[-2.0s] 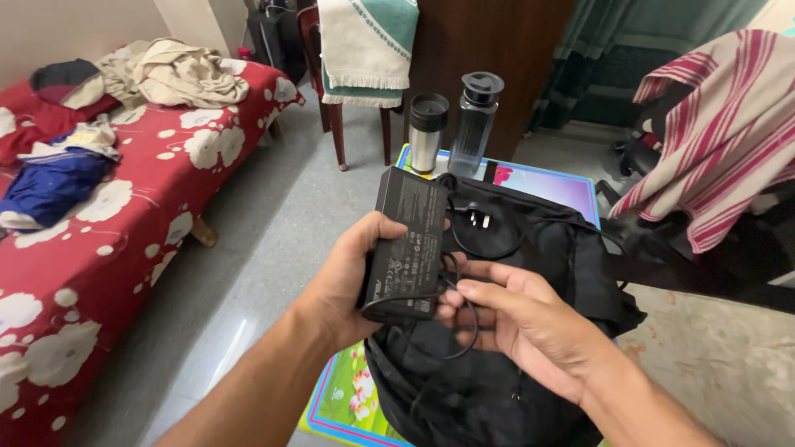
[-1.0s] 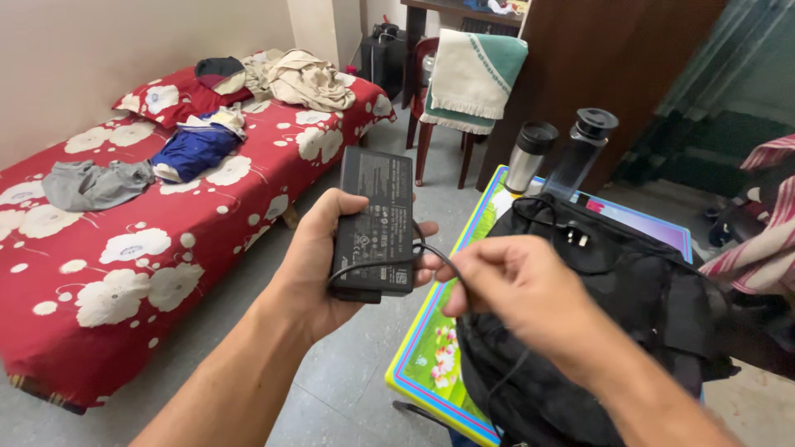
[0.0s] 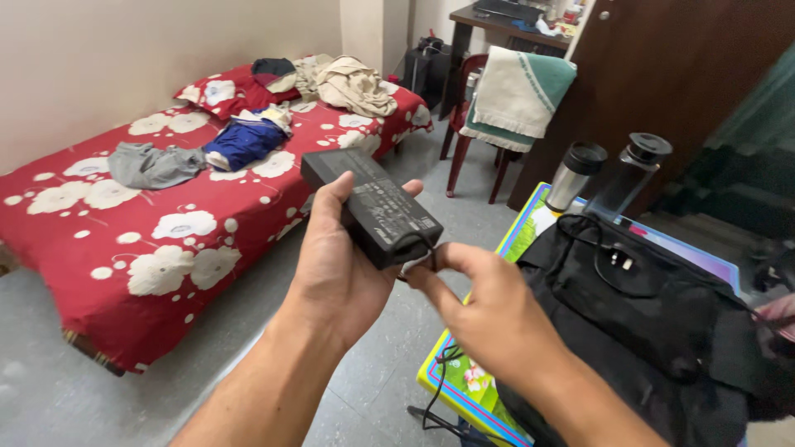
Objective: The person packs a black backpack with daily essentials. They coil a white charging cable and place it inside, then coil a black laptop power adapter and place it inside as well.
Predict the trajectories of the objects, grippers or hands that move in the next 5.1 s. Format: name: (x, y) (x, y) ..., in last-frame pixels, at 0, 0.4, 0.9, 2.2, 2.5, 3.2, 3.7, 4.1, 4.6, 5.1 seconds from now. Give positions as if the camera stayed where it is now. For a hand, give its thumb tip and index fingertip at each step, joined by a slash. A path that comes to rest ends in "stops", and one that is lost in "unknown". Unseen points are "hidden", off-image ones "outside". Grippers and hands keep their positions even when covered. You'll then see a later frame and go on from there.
black laptop power adapter with thin cable: (373, 206) (374, 229) (406, 276) (406, 256) (377, 239) (413, 336) (436, 333) (422, 296) (410, 284) (425, 339)
left hand: (342, 177)/(387, 177) (365, 226)/(363, 222) (375, 281)/(374, 263) (399, 221)/(411, 223) (375, 202)/(379, 212) (439, 347)/(420, 299) (457, 336)/(454, 308) (427, 292)/(430, 272) (413, 274)/(397, 256) (432, 338)/(444, 317)
right hand: (423, 280)/(423, 271) (482, 227)/(476, 242) (484, 208)/(484, 226) (474, 287)/(468, 293) (482, 255)/(484, 277) (466, 282)/(475, 266) (470, 278)/(465, 279) (460, 299)/(460, 313) (474, 318)/(482, 326) (475, 318)/(479, 301)

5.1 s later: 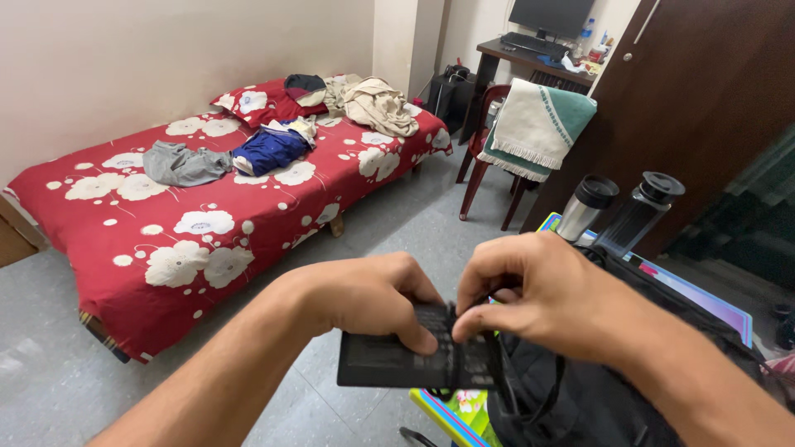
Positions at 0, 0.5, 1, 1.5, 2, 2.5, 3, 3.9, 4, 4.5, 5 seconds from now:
black laptop power adapter with thin cable: (416, 350) (443, 363) (447, 319) (417, 268) (409, 264) (407, 262) (400, 246) (301, 219) (310, 219) (408, 209) (345, 229)
left hand: (423, 349)/(438, 332) (436, 362)/(464, 350) (438, 306)/(460, 293) (407, 247)/(426, 248) (399, 242)/(401, 239) (393, 242)/(380, 233) (391, 224)/(406, 223) (294, 202)/(303, 206) (307, 199)/(316, 203) (395, 183)/(402, 185) (345, 200)/(337, 203)
right hand: (466, 333)/(472, 318) (465, 290)/(465, 285) (475, 297)/(471, 302) (490, 289)/(480, 286) (501, 289)/(502, 290) (530, 262)/(519, 276) (465, 274)/(467, 269) (612, 329)/(600, 335) (587, 333)/(579, 341) (437, 300)/(439, 262) (453, 265)/(445, 291)

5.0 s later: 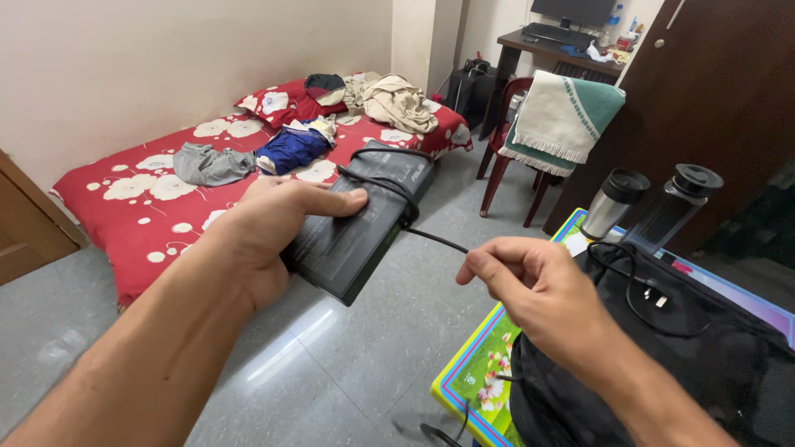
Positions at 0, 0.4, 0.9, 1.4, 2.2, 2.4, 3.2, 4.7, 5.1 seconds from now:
black laptop power adapter with thin cable: (361, 223) (371, 270) (403, 344) (440, 302) (365, 238) (371, 260) (408, 381) (360, 238) (382, 294)
left hand: (361, 194)/(354, 198) (381, 255)/(367, 244) (409, 345)/(424, 327) (426, 289)/(450, 272) (366, 213)/(365, 212) (383, 237)/(354, 225) (420, 374)/(428, 369) (353, 212)/(366, 226) (403, 276)/(374, 284)
right hand: (472, 260)/(464, 287) (458, 279)/(465, 280) (447, 291)/(451, 277) (475, 247)/(459, 242) (463, 282)/(475, 311) (469, 271)/(479, 274) (438, 334)/(472, 316) (464, 292)/(455, 307) (449, 280)/(463, 275)

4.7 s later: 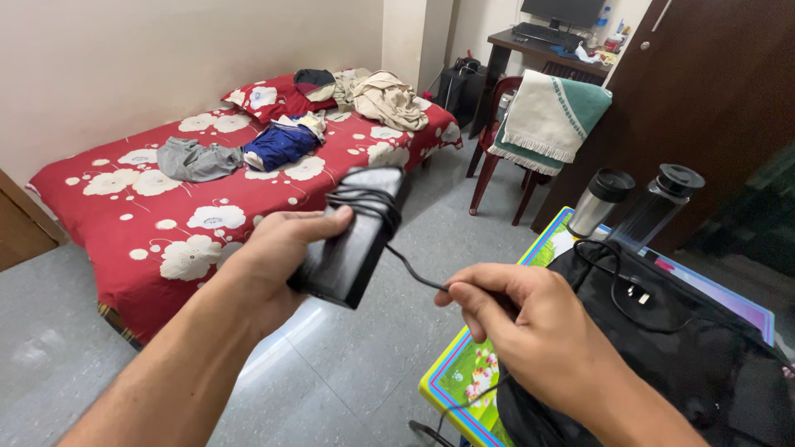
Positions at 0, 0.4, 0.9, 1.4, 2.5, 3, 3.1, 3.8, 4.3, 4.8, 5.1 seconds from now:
black laptop power adapter with thin cable: (352, 236) (374, 292) (406, 335) (425, 293) (390, 312) (424, 279) (421, 257) (372, 263) (410, 332) (422, 253) (407, 255)
left hand: (345, 210)/(357, 224) (395, 274)/(365, 282) (416, 343)/(412, 315) (408, 287)/(422, 275) (399, 307)/(389, 295) (402, 269)/(403, 252) (397, 242)/(400, 238) (374, 250)/(359, 245) (408, 324)/(409, 295) (407, 232)/(402, 229) (404, 240)/(386, 235)
right hand: (455, 290)/(445, 304) (440, 278)/(454, 274) (432, 284)/(444, 276) (462, 263)/(450, 269) (432, 271)/(432, 260) (444, 279)/(440, 272) (436, 281)/(437, 282) (437, 264)/(455, 272) (437, 258)/(444, 255) (429, 292)/(424, 303) (428, 312)/(431, 296)

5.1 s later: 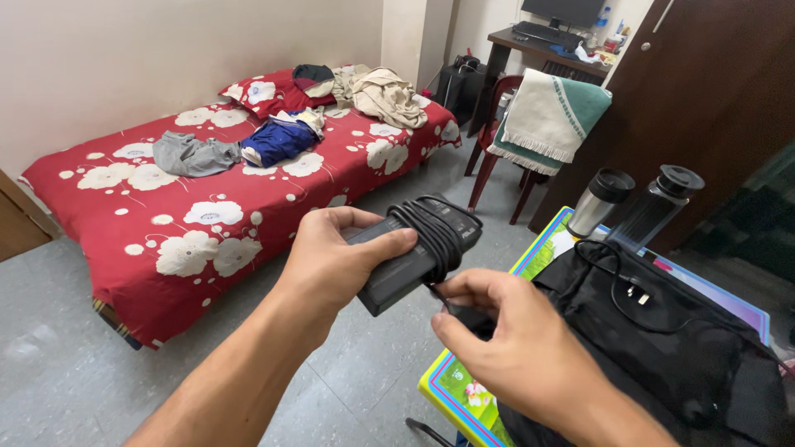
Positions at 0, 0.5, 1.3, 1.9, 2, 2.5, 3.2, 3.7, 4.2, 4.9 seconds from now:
black laptop power adapter with thin cable: (414, 253) (422, 269) (445, 361) (509, 405) (511, 407) (519, 412) (548, 417) (580, 425) outside (633, 429)
black backpack: (646, 350) (646, 350) (646, 350) (634, 395) (634, 392) (641, 394) (620, 399) (634, 400) (622, 389) (621, 385)
left hand: (412, 238)/(393, 233) (422, 261)/(383, 238) (453, 360)/(444, 342) (514, 398)/(478, 378) (516, 400)/(481, 378) (524, 405)/(491, 385) (555, 420)/(515, 399) (589, 418)/(560, 407) outside (647, 418)/(629, 425)
right hand: (435, 310)/(437, 295) (443, 296)/(460, 260) (482, 367)/(471, 322) outside/(592, 446) outside outside/(622, 443) (687, 351)/(706, 354) outside/(674, 393) (730, 421)/(712, 394) (749, 419)/(725, 391)

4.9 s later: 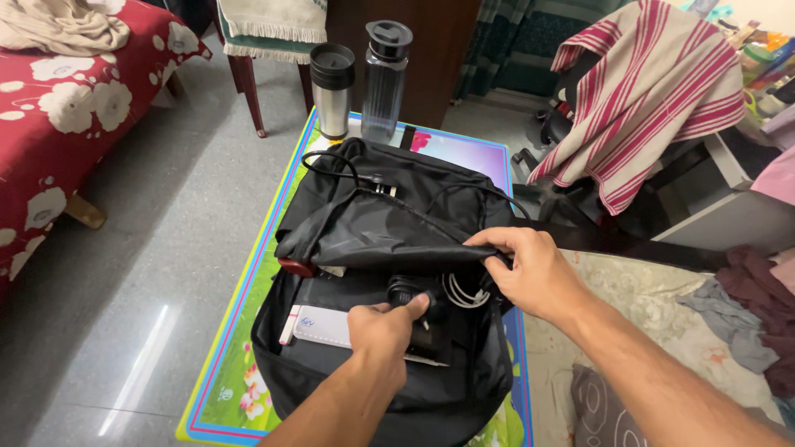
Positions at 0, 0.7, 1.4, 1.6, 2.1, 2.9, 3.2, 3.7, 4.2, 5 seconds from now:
black laptop power adapter with thin cable: (417, 315) (424, 297) (423, 288) (420, 292) hidden hidden hidden hidden hidden hidden
black power cord with three-pin plug: (376, 185) (376, 185) (376, 185) (376, 185) (376, 185) (387, 184) (396, 184) (412, 132) (365, 73) (276, 270)
left hand: (424, 300)/(415, 312) (438, 273)/(413, 267) (430, 312)/(402, 295) (423, 318)/(401, 302) (369, 243)/(364, 223) (382, 205)/(388, 193) (405, 216)/(395, 214) (414, 139)/(414, 139) (307, 34)/(325, 65) (95, 337)/(108, 389)
right hand: (490, 262)/(471, 244) (498, 256)/(477, 240) (491, 267)/(470, 251) (487, 282)/(468, 261) (484, 261)/(503, 219) (428, 264)/(428, 232) (429, 271)/(431, 240) (440, 221)/(458, 196) (455, 211)/(452, 204) (299, 173)/(284, 186)

